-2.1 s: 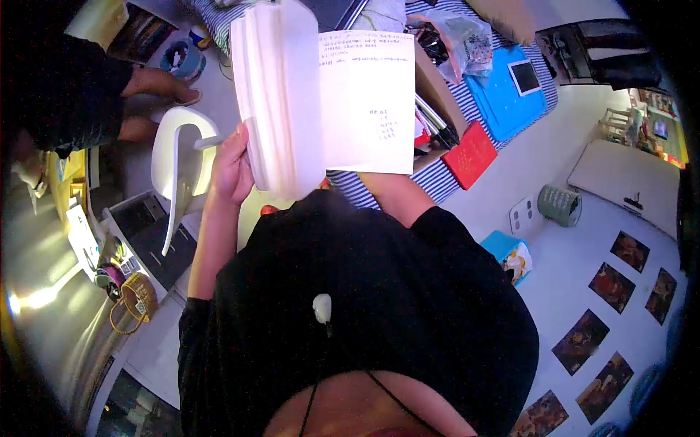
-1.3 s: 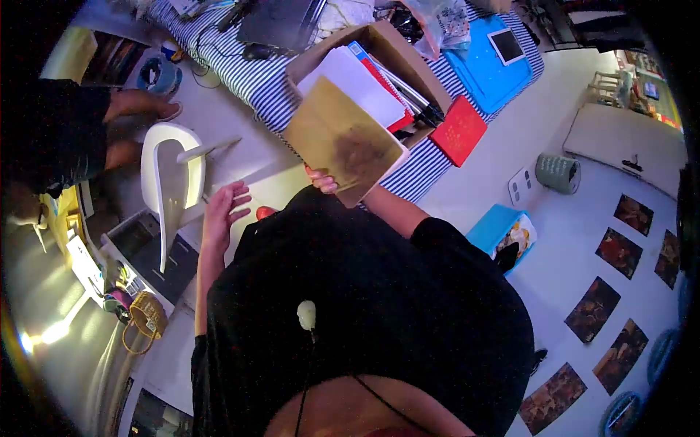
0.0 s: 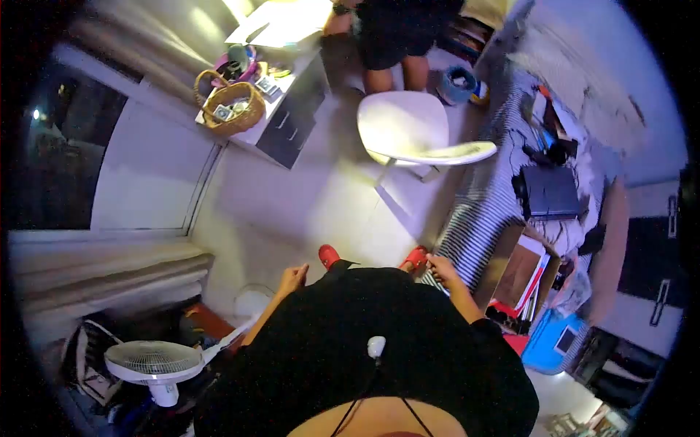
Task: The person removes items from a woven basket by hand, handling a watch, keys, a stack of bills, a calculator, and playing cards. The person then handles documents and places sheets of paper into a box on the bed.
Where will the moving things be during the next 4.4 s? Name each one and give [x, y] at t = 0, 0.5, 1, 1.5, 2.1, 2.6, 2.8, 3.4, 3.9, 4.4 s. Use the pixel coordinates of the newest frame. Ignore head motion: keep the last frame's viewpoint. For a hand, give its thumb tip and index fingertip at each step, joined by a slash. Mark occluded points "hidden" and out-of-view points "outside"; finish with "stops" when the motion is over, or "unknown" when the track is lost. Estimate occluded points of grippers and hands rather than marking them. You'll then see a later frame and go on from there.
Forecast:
left hand: [306, 264]/[304, 277] [243, 246]/[243, 237] [216, 188]/[218, 183] [192, 142]/[195, 139] [196, 123]/[199, 122] [201, 118]/[203, 118] [200, 118]/[202, 117] [207, 116]/[209, 115] [218, 106]/[222, 102] [216, 102]/[217, 102]
right hand: [428, 254]/[429, 266] [353, 216]/[353, 225] [306, 155]/[308, 159] [271, 140]/[275, 141] [271, 111]/[277, 114] [268, 113]/[271, 117] [261, 118]/[264, 122] [250, 119]/[252, 122] [246, 118]/[248, 121] [239, 104]/[243, 108]

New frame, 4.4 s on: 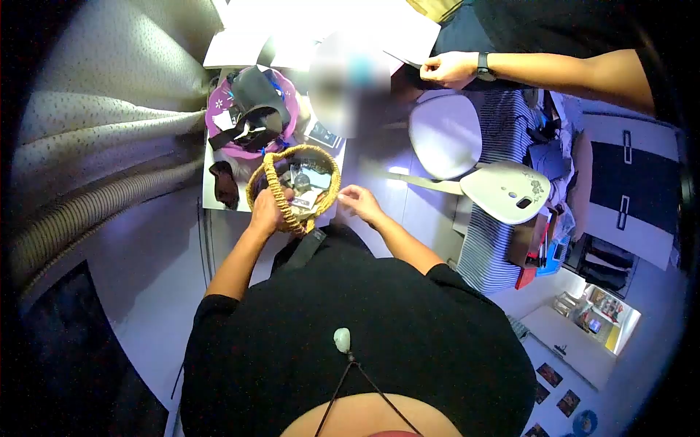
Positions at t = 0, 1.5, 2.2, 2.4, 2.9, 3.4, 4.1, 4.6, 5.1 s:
dark blue card box: hidden [323, 191] [359, 188] [365, 196] [361, 203] [368, 225] [378, 215] [375, 210] [363, 210]
left hand: [289, 201]/[288, 198] [309, 187]/[310, 182] [256, 194]/[257, 187] [241, 200]/[240, 193] [280, 197]/[278, 187] [310, 181]/[300, 173] [286, 173]/[297, 171] [270, 194]/[275, 194] [279, 180]/[283, 190]
right hand: [340, 197]/[340, 196] [322, 205]/[321, 187] [352, 196]/[355, 186] [362, 201]/[366, 192] [356, 210]/[361, 200] [366, 228]/[372, 220] [377, 220]/[382, 211] [374, 216]/[378, 208] [362, 214]/[366, 207]

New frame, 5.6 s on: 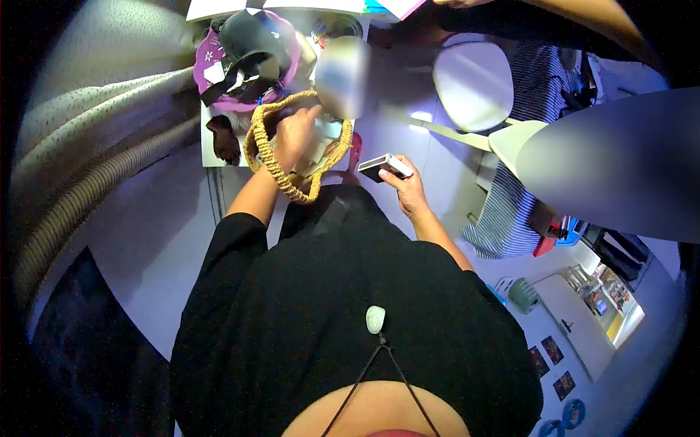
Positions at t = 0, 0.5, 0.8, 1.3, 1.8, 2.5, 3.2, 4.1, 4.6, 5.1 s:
dark blue card box: [384, 167] [383, 170] [384, 170] [380, 171] [381, 116] [332, 79] [330, 92] stops
steel watch with black dial: hidden hidden hidden [300, 137] [266, 160] [253, 192] [248, 177] [268, 130] [311, 152] [291, 143]
steel watch with white dial: hidden hidden hidden hidden hidden [242, 204] [174, 225] hidden hidden hidden
left hand: [310, 121]/[316, 108] [313, 117]/[318, 113] [312, 115]/[312, 115] [296, 143]/[290, 141] [268, 170]/[267, 172] [231, 210]/[234, 210] [151, 195]/[167, 198] [277, 165]/[286, 152] [288, 150]/[305, 150] [267, 126]/[290, 126]
right hand: [382, 174]/[388, 166] [380, 174]/[383, 164] [380, 174]/[384, 165] [378, 169]/[377, 155] [380, 118]/[379, 102] [338, 72]/[340, 57] [256, 190]/[225, 145] [296, 129]/[288, 101] [297, 142]/[296, 137] [316, 128]/[309, 165]

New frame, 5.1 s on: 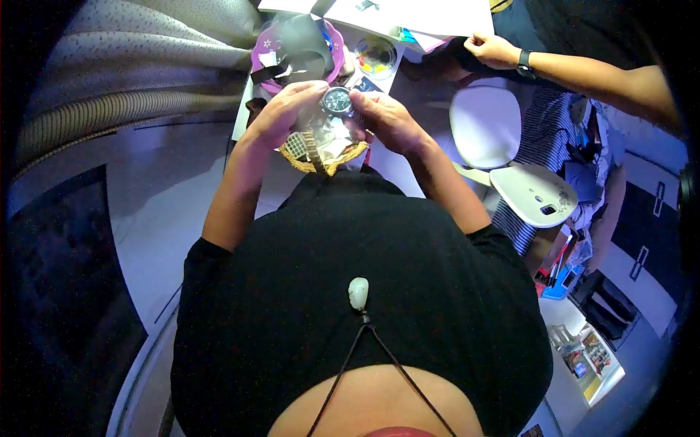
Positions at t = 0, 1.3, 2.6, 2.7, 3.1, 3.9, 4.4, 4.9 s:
steel watch with black dial: [337, 102] [368, 97] [404, 89] [404, 89] [406, 89] [416, 94] [422, 91] [424, 90]
steel watch with white dial: hidden [297, 111] [302, 84] [303, 84] [286, 79] [299, 67] [304, 65] [310, 63]
left hand: [324, 85]/[337, 93] [303, 82]/[314, 87] [275, 72]/[311, 59] [287, 80]/[310, 61] [283, 75]/[310, 65] [268, 59]/[324, 53] unknown
right hand: [358, 93]/[344, 121] [387, 94]/[368, 93] [424, 96]/[411, 92] [421, 93]/[413, 95] [427, 97]/[412, 90] [434, 101]/[426, 107] [440, 96]/[434, 101] [441, 95]/[436, 101]

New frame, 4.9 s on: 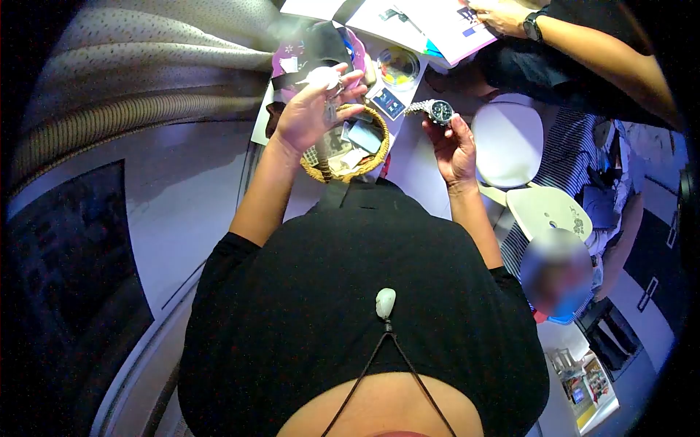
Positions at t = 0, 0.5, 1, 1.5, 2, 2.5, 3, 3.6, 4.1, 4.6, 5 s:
steel watch with black dial: [441, 111] [440, 112] [438, 111] [430, 102] [411, 98] [402, 92] [413, 71] [392, 15] outside outside hidden
steel watch with white dial: [323, 79] [340, 79] [345, 81] [385, 94] [396, 89] [398, 85] [403, 71] [382, 10] outside outside hidden
left hand: [318, 73]/[349, 68] [331, 82]/[351, 87] [345, 98]/[353, 96] [388, 103]/[395, 97] [406, 119]/[410, 96] [366, 112]/[368, 97] [343, 119]/[336, 100] [338, 117]/[333, 100] stops
right hand: [458, 118]/[452, 124] [458, 118]/[452, 124] [456, 117]/[449, 121] [436, 109]/[427, 105] [403, 108]/[401, 96] [406, 95]/[397, 99] [420, 78]/[418, 74] [396, 2]/[390, 3] outside outside outside

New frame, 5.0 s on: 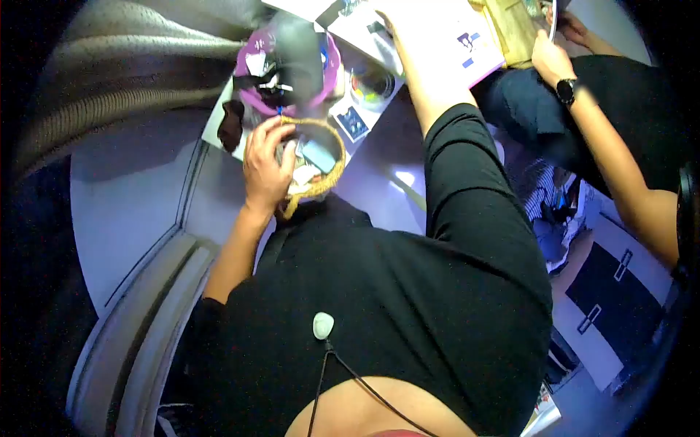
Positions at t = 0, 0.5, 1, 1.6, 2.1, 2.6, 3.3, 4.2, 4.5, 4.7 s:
light blue flat case: [318, 156] [318, 156] [318, 156] [327, 160] [323, 161] [334, 179] [339, 177] [330, 188] stops
left hand: [292, 145]/[291, 130] [251, 148]/[257, 141] [305, 154]/[320, 140] [311, 158]/[327, 148] [310, 163]/[316, 166] [321, 172]/[331, 175] [319, 187]/[328, 174] [320, 191]/[331, 179] stops
right hand: outside [365, 145]/[362, 158] [348, 229]/[349, 225] [350, 237]/[350, 235] [351, 196]/[348, 189] [348, 195]/[345, 186] [339, 190]/[343, 182] [333, 196]/[340, 192] stops

